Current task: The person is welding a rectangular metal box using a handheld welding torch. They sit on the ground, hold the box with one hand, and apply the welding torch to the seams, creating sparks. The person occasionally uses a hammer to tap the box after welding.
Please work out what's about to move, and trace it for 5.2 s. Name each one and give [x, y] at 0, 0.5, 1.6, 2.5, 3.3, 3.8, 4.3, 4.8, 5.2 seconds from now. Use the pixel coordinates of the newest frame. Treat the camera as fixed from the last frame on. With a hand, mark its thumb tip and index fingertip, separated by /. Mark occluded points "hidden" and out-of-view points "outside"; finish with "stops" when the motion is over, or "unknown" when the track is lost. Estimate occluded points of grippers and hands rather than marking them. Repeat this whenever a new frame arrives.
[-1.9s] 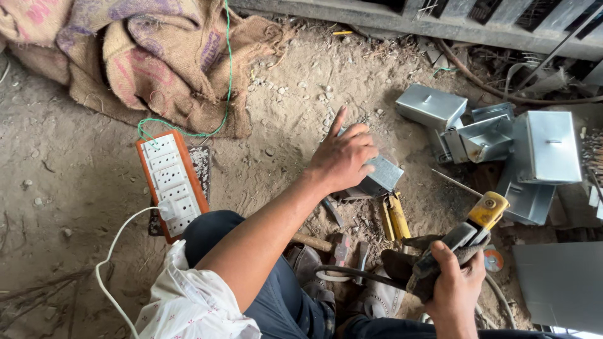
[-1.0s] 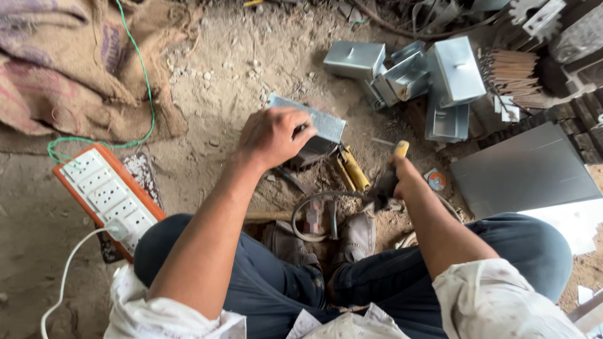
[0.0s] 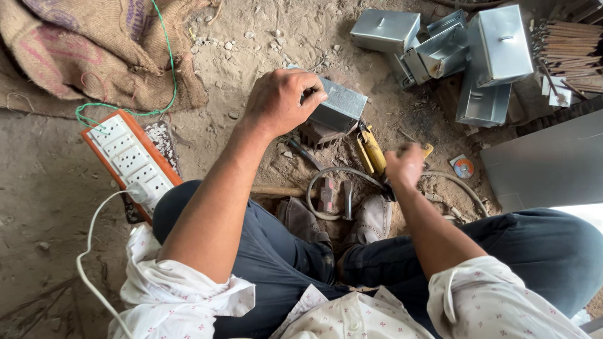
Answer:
long galvanized metal box: [331, 102] [331, 107] [313, 96] [313, 96] [316, 103] [315, 102] [302, 107] [303, 107] [309, 105]
flat steel chisel: [307, 156] [301, 158] [289, 157] [342, 132] [356, 153] [354, 144] [351, 148] [346, 148] [350, 145]
left hand: [323, 96]/[318, 92] [327, 95]/[313, 98] [300, 157]/[299, 147] [351, 135]/[340, 145] [326, 116]/[326, 82] [344, 80]/[336, 60] [350, 68]/[339, 83] [357, 77]/[345, 88] [357, 80]/[340, 93]
right hand: [392, 158]/[400, 152] [313, 185]/[314, 170] [306, 173]/[304, 165] [343, 164]/[336, 160] [343, 178]/[339, 181] [343, 168]/[333, 170] [328, 182]/[327, 172] [330, 183]/[331, 173] [329, 179]/[328, 168]

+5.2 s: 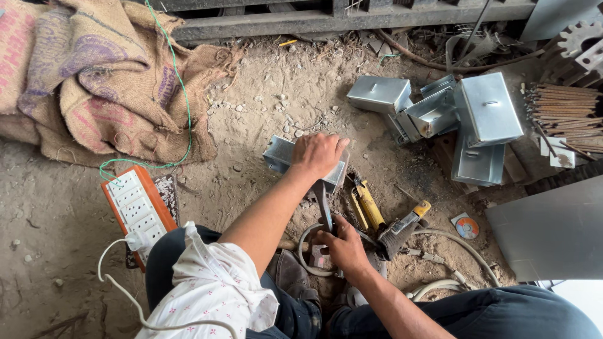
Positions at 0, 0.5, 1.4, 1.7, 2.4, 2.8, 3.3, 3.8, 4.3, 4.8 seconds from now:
flat steel chisel: [324, 206] [335, 204] [339, 204] [309, 233] [323, 218] [331, 208] [330, 211] [328, 208] [338, 204] [341, 202]
left hand: [348, 140]/[335, 150] [342, 139]/[328, 157] [342, 137]/[332, 151] [342, 141]/[331, 152] [341, 140]/[331, 147] [348, 153]/[339, 156] [345, 148]/[337, 154] [335, 144]/[328, 151] [338, 146]/[333, 148] [336, 149]/[330, 152]
right hand: [319, 232]/[320, 221] [328, 219]/[331, 210] [330, 216]/[332, 208] [311, 245]/[313, 245] [323, 231]/[327, 234] [329, 225]/[335, 225] [325, 223]/[329, 226] [326, 221]/[329, 224] [333, 215]/[337, 212] [336, 215]/[335, 215]

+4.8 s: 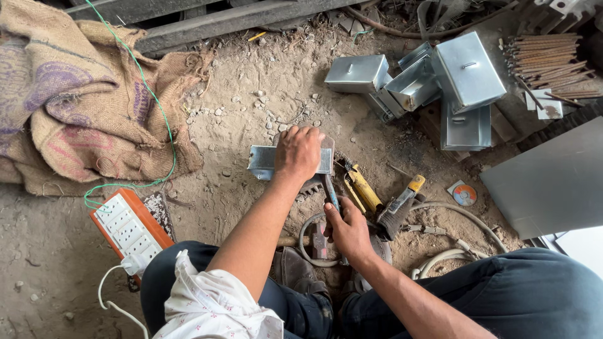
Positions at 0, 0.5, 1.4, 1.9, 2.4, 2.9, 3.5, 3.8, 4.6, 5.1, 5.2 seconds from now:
long galvanized metal box: [290, 162] [300, 164] [306, 164] [290, 163] [292, 162] [290, 161] [289, 161] [291, 161] [294, 161] [283, 162] [279, 162]
yellow and black welding torch with cloth wrap: [400, 202] [400, 202] [400, 202] [400, 202] [400, 202] [400, 202] [400, 202] [400, 202] [407, 202] [398, 180] [395, 174]
flat steel chisel: [331, 193] [345, 183] [335, 187] [358, 191] [367, 154] [335, 177] [355, 212] [335, 238] stops
left hand: [319, 138]/[314, 142] [316, 137]/[316, 141] [322, 140]/[318, 141] [306, 145]/[302, 143] [310, 176]/[305, 144] [310, 175]/[306, 143] [312, 173]/[306, 143] [312, 175]/[306, 146] [311, 175]/[309, 148] [313, 168]/[309, 147] [335, 191]/[332, 170]
right hand: [326, 207]/[328, 207] [343, 190]/[340, 201] [338, 200]/[336, 212] [363, 195]/[352, 204] [366, 186]/[364, 170] [347, 193]/[349, 187] [351, 229]/[350, 235] [332, 239]/[337, 246] [393, 199]/[410, 210] [396, 175]/[394, 179] [387, 180]/[386, 180]

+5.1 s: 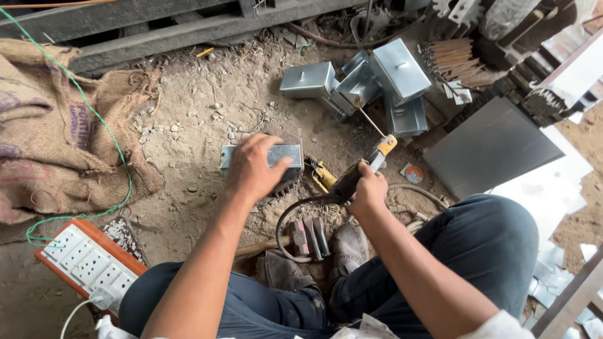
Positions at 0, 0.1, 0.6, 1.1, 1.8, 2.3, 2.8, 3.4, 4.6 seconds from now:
yellow and black welding torch with cloth wrap: [366, 168] [364, 160] [343, 170] [332, 169] [359, 172] [380, 178] [373, 184] [382, 180] [352, 191]
left hand: [293, 162]/[285, 144] [319, 178]/[312, 161] [354, 208]/[342, 202] [332, 194]/[320, 176] [336, 210]/[341, 176] [370, 243]/[357, 196] [353, 213]/[348, 204] [278, 202]/[275, 165] [271, 170]/[275, 192]
right hand: [364, 162]/[363, 167] [359, 166]/[357, 167] [367, 183]/[355, 180] [350, 231]/[330, 212] [365, 200]/[353, 169] [360, 206]/[375, 171] [361, 209]/[367, 183] [381, 191]/[375, 179] [335, 214]/[357, 189]

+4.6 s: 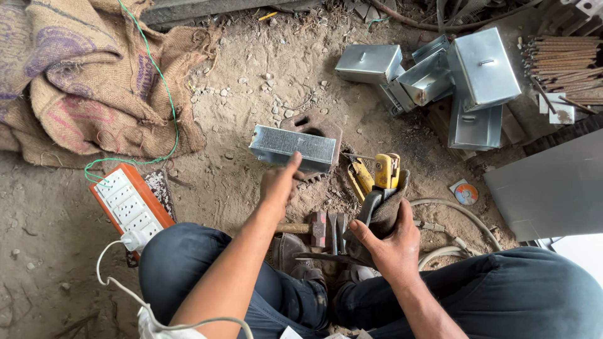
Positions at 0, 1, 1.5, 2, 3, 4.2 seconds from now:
left hand: [300, 158]/[301, 181] [309, 158]/[297, 185] [308, 160]/[295, 186] [309, 159]/[290, 190] stops
right hand: [353, 223]/[385, 201] [347, 227]/[376, 204] [346, 226]/[373, 203] [346, 228]/[372, 206] [349, 227]/[378, 208] [352, 224]/[379, 206]

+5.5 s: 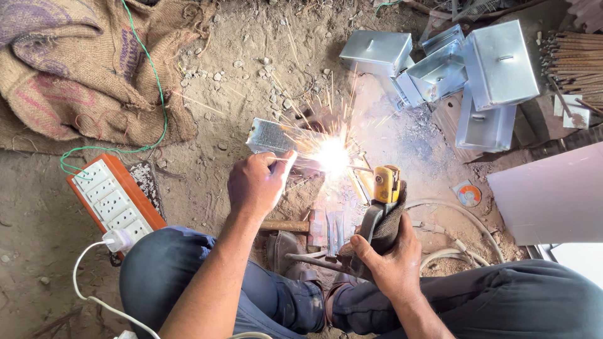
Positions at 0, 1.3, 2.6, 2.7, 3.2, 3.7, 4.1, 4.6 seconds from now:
yellow and black welding torch with cloth wrap: [380, 214] [389, 204] [390, 213] [399, 202] [394, 200] [396, 184] [388, 191] [386, 194]
right hand: [352, 236]/[379, 216] [361, 228]/[384, 210] [364, 230]/[389, 201] [369, 224]/[394, 207] [368, 223]/[387, 206] [365, 210]/[391, 193] [360, 214]/[385, 199] [361, 213]/[382, 194]

